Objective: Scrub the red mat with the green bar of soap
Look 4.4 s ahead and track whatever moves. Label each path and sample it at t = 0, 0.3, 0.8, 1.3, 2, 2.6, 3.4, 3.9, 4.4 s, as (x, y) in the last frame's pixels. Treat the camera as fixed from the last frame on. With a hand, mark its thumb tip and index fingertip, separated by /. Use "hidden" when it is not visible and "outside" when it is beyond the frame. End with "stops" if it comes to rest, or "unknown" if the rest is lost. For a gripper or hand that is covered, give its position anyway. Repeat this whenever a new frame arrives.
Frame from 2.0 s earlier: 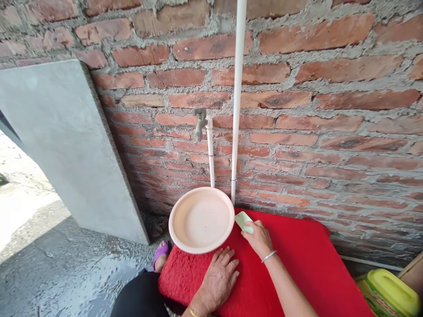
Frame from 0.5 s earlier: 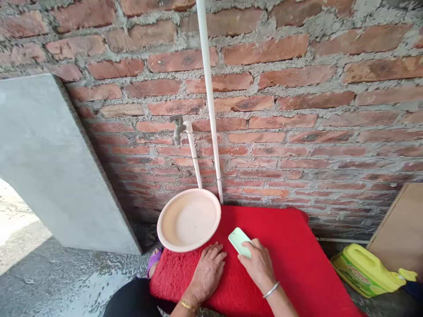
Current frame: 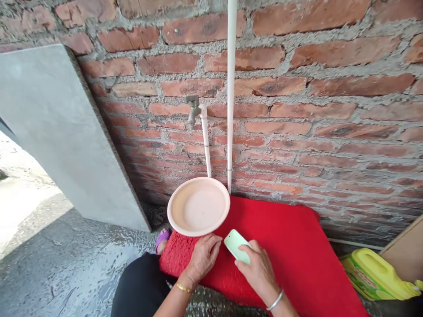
light green soap bar: (239, 247) (261, 246) (256, 243) (264, 265) (264, 285) (256, 281) (254, 256) (258, 232) (277, 225)
left hand: (218, 242)/(223, 241) (211, 243)/(212, 246) (206, 244)/(208, 247) (206, 243)/(207, 247) (206, 242)/(206, 247) (212, 243)/(214, 245) (227, 244)/(231, 235) (229, 245)/(230, 231) (226, 244)/(229, 231)
right hand: (244, 260)/(240, 250) (264, 258)/(257, 248) (257, 254)/(252, 248) (271, 279)/(260, 265) (273, 305)/(260, 289) (263, 302)/(254, 286) (264, 273)/(257, 260) (262, 243)/(260, 235) (279, 235)/(279, 228)

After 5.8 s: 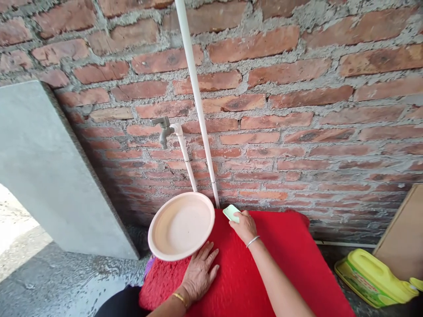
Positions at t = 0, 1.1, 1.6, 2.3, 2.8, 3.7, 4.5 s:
light green soap bar: (233, 214) (281, 228) (240, 224) (306, 229) (313, 242) (261, 237) (324, 251)
right hand: (234, 222)/(235, 215) (279, 233)/(281, 230) (238, 233)/(238, 225) (303, 233)/(307, 230) (311, 246)/(313, 240) (263, 246)/(262, 238) (324, 259)/(323, 252)

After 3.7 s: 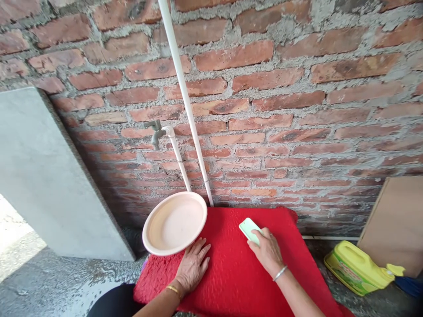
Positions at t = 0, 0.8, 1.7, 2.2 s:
light green soap bar: (251, 232) (309, 243) (289, 226) (243, 259)
right hand: (253, 240)/(252, 233) (307, 250)/(308, 244) (293, 232)/(293, 227) (248, 267)/(245, 258)

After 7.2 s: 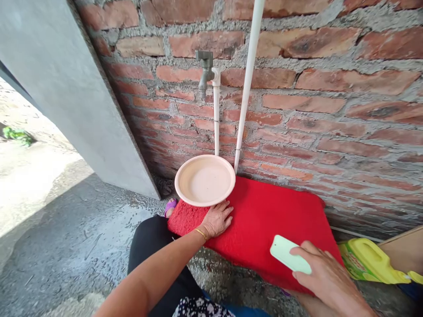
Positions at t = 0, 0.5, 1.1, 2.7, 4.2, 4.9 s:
light green soap bar: (291, 256) (296, 265) (298, 238) (271, 267) (230, 218) (230, 209)
left hand: (231, 218)/(233, 209) (231, 218)/(234, 209) (230, 218)/(233, 210) (268, 284)/(269, 256) (233, 229)/(229, 214) (236, 220)/(230, 207)
right hand: (299, 269)/(287, 255) (309, 280)/(292, 264) (298, 246)/(292, 237) unknown

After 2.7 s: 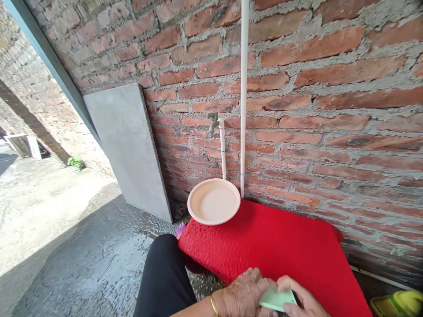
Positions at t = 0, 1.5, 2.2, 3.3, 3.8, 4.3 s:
light green soap bar: (278, 299) (236, 241) (236, 232) (254, 224) (260, 213) (256, 210)
left hand: outside/(275, 286) (239, 254)/(236, 237) (242, 244)/(237, 230) (257, 232)/(250, 220) (267, 221)/(259, 212) (262, 217)/(255, 210)

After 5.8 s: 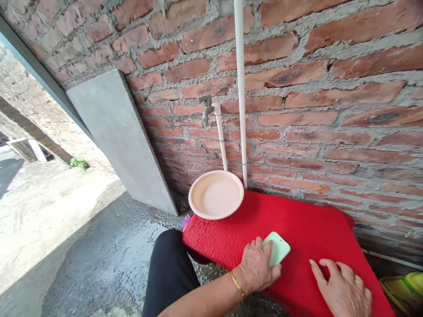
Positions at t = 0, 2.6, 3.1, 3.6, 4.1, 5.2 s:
light green soap bar: (274, 250) (204, 236) (237, 252) (262, 272) (272, 277) (273, 262)
left hand: (277, 267)/(268, 240) (206, 243)/(202, 231) (238, 267)/(234, 244) (263, 292)/(259, 259) (274, 298)/(268, 264) (276, 282)/(269, 252)

